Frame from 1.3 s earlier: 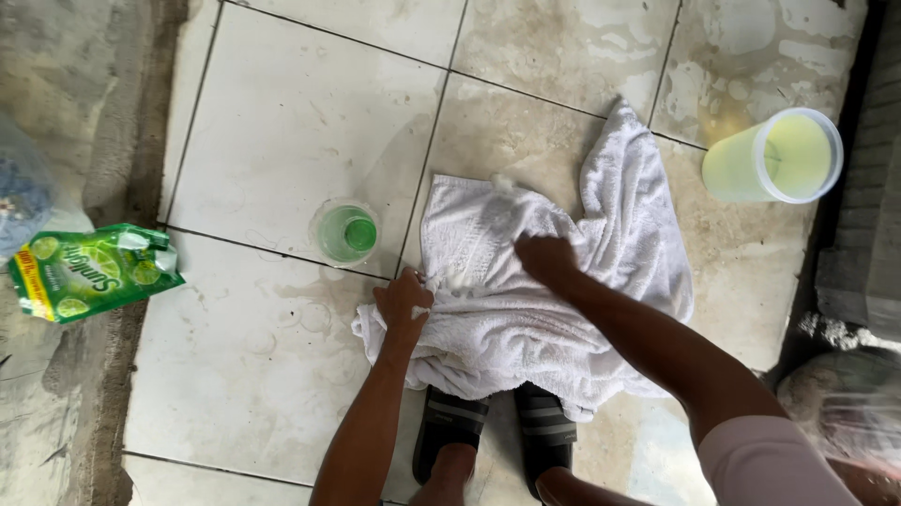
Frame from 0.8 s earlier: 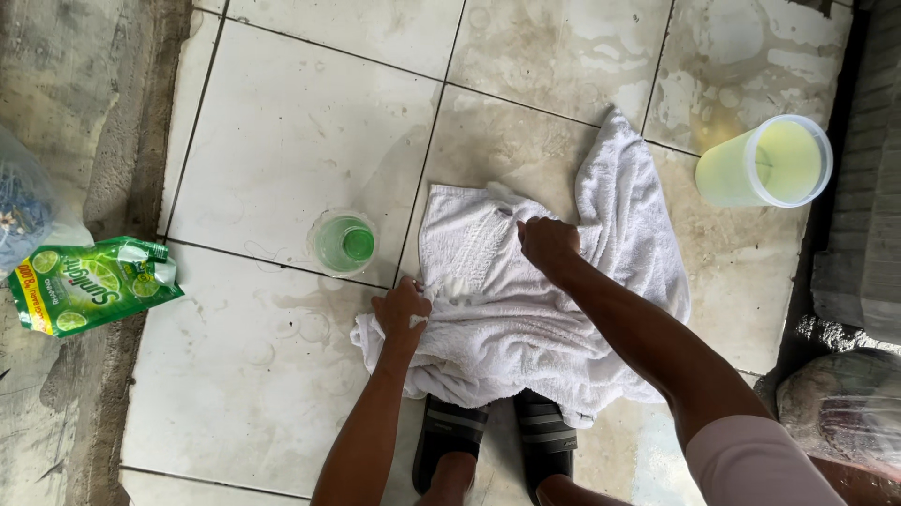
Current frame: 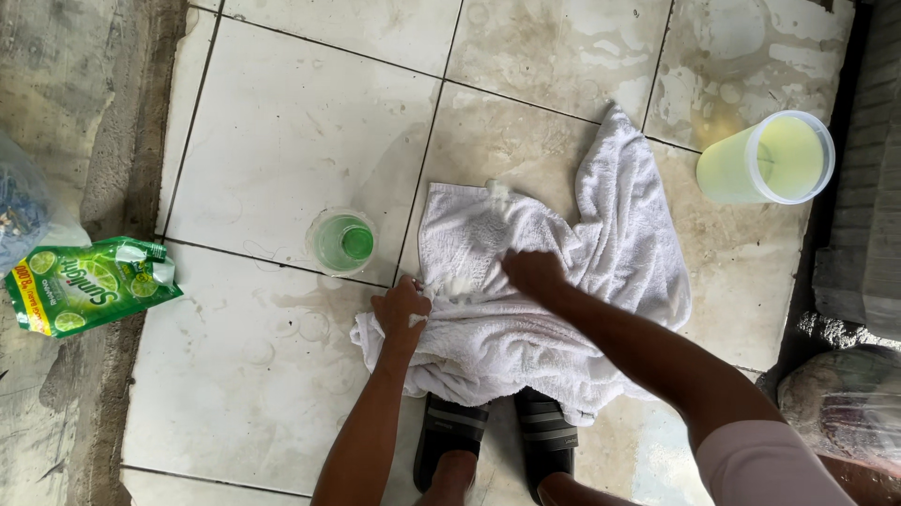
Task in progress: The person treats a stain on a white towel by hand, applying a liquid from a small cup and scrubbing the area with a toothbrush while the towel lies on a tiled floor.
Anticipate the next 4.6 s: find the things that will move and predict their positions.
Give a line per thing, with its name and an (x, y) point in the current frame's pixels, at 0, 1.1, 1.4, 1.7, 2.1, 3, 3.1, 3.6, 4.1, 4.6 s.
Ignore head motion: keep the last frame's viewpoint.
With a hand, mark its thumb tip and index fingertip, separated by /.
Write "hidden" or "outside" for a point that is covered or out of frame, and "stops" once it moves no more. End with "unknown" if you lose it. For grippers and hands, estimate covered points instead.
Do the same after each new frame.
toothbrush: (497, 257) (555, 221) (510, 217) (489, 249) (516, 207) (498, 238) (506, 219) (510, 223) (507, 234) (485, 265)
right hand: (506, 276)/(520, 274) (550, 234)/(561, 227) (529, 242)/(514, 218) (509, 279)/(487, 247) (532, 238)/(516, 210) (519, 259)/(494, 231) (519, 248)/(502, 219) (527, 253)/(507, 220) (531, 257)/(507, 232) (510, 283)/(491, 265)

